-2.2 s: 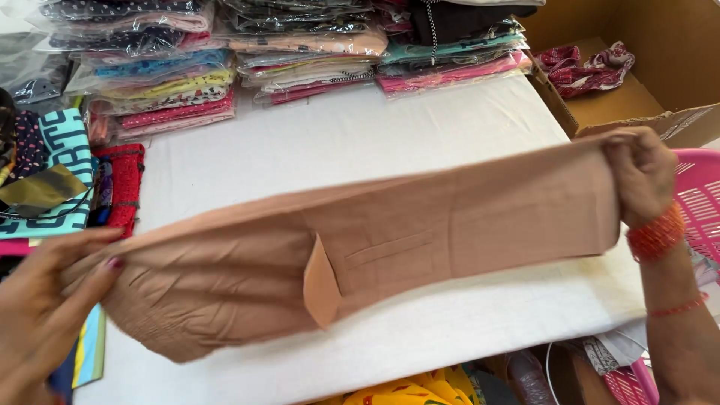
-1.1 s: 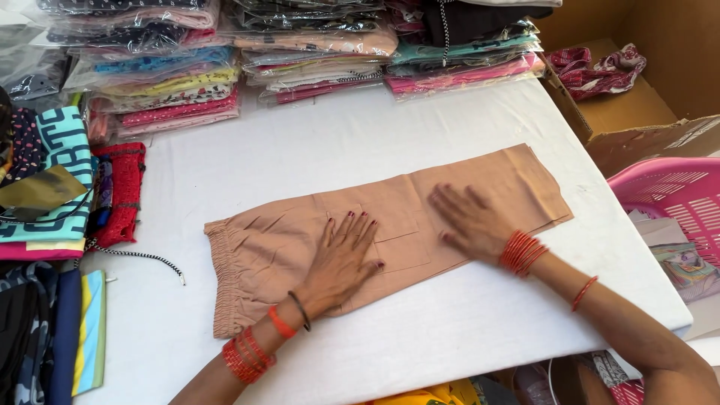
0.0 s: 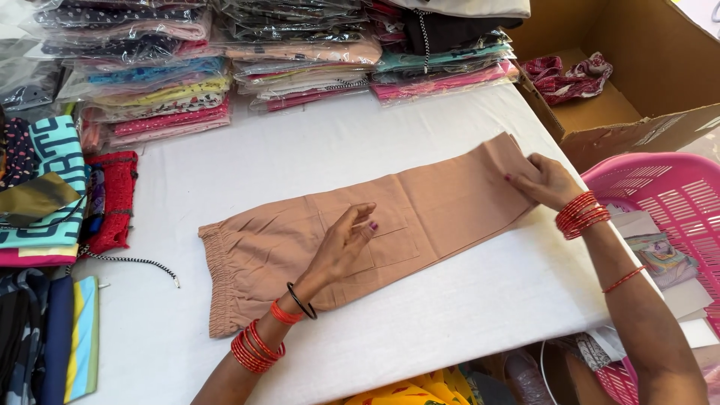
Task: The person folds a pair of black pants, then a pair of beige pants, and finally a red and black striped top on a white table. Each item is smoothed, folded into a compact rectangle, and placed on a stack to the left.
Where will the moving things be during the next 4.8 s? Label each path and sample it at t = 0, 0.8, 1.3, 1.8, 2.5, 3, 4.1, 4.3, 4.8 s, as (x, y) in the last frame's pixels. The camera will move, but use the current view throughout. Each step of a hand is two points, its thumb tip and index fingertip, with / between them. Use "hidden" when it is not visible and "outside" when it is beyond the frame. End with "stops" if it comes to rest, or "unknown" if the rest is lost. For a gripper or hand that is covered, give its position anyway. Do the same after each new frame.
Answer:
beige cargo pants: (371, 236) (324, 253) (327, 256) (327, 256) (335, 254) (366, 240) (331, 260) (331, 260) (337, 257)
left hand: (375, 226)/(373, 208) (344, 236)/(328, 201) (312, 228)/(277, 181) (365, 250)/(351, 211) (321, 258)/(312, 229) (338, 245)/(326, 215) (218, 301)/(228, 276) (254, 274)/(248, 252) (306, 268)/(270, 245)
right hand: (505, 181)/(516, 175) (445, 207)/(434, 190) (423, 243)/(413, 202) (399, 239)/(391, 201) (411, 224)/(425, 212) (446, 203)/(448, 168) (389, 221)/(381, 193) (369, 268)/(357, 220) (381, 349)/(352, 324)

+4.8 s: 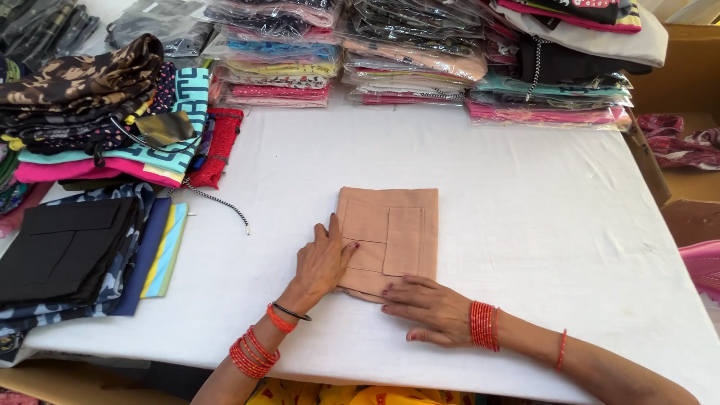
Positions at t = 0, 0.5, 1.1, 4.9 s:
beige cargo pants: (386, 242) (383, 248) (18, 194) (86, 257)
left hand: (355, 244)/(330, 216) (346, 240)/(344, 211) outside unknown
right hand: (405, 335)/(383, 306) (500, 199)/(478, 197) (503, 194)/(489, 192) (490, 205)/(475, 207)

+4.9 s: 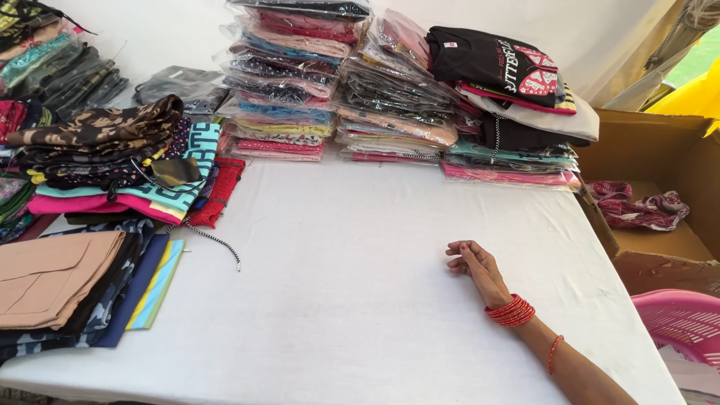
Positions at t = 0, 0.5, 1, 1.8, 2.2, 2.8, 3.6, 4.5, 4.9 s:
red and black striped top: hidden hidden hidden (455, 258) (455, 259) (429, 218) (392, 237) (429, 136) (418, 208)
right hand: (464, 246)/(451, 248) (461, 246)/(447, 248) (461, 251)/(447, 253) (470, 284)/(483, 257) (463, 283)/(473, 263) (535, 207)/(521, 201) (458, 278)/(453, 247) (543, 131)/(533, 118) (537, 218)/(517, 208)

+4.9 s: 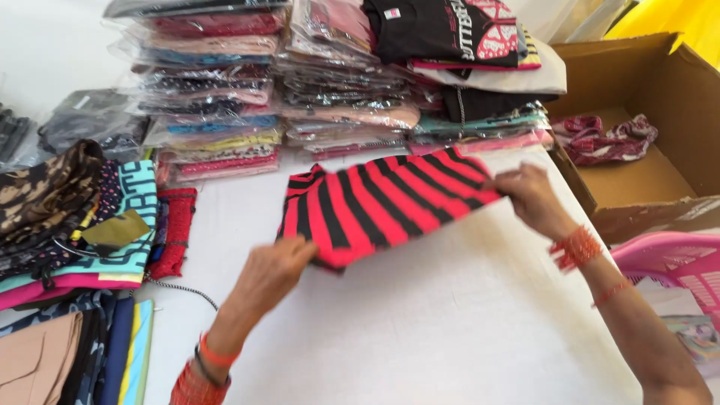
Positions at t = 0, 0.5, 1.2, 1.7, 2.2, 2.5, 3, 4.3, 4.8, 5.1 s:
red and black striped top: (382, 208) (377, 280) (390, 305) (389, 295) (384, 277) (386, 256) (377, 272) stops
left hand: (297, 253)/(305, 251) (299, 374)/(315, 357) (304, 218)/(277, 208) (313, 221)/(294, 210) (291, 193)/(283, 198) (304, 172)/(300, 173) (335, 268)/(328, 245) (345, 291)/(332, 293) (338, 224)/(340, 203) (327, 214)/(324, 194)
right hand: (511, 189)/(489, 182) (530, 297)/(495, 284) (449, 189)/(442, 177) (441, 187)/(446, 188) (435, 174)/(441, 164) (442, 163)/(449, 157) (460, 245)/(461, 234) (450, 297)/(445, 269) (429, 211)/(436, 184) (430, 206)/(439, 182)

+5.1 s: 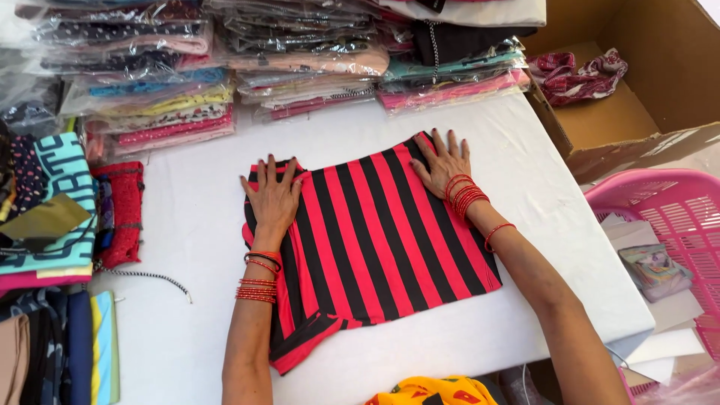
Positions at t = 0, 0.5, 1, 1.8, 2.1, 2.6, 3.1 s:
red and black striped top: (369, 240) (369, 240) (369, 240) (373, 254) (372, 251) (366, 231) (360, 225)
left hand: (300, 180)/(293, 157) (345, 329)/(333, 270) (363, 370)/(353, 315) (292, 378)/(291, 355) (283, 355)/(283, 339) (270, 268)/(269, 261) (272, 258)/(250, 240)
right hand: (412, 162)/(419, 135) (461, 254)/(457, 217) (437, 314)/(424, 269) (495, 317)/(487, 291) (489, 315)/(483, 290) (480, 248)/(474, 240) (466, 235)/(466, 200)

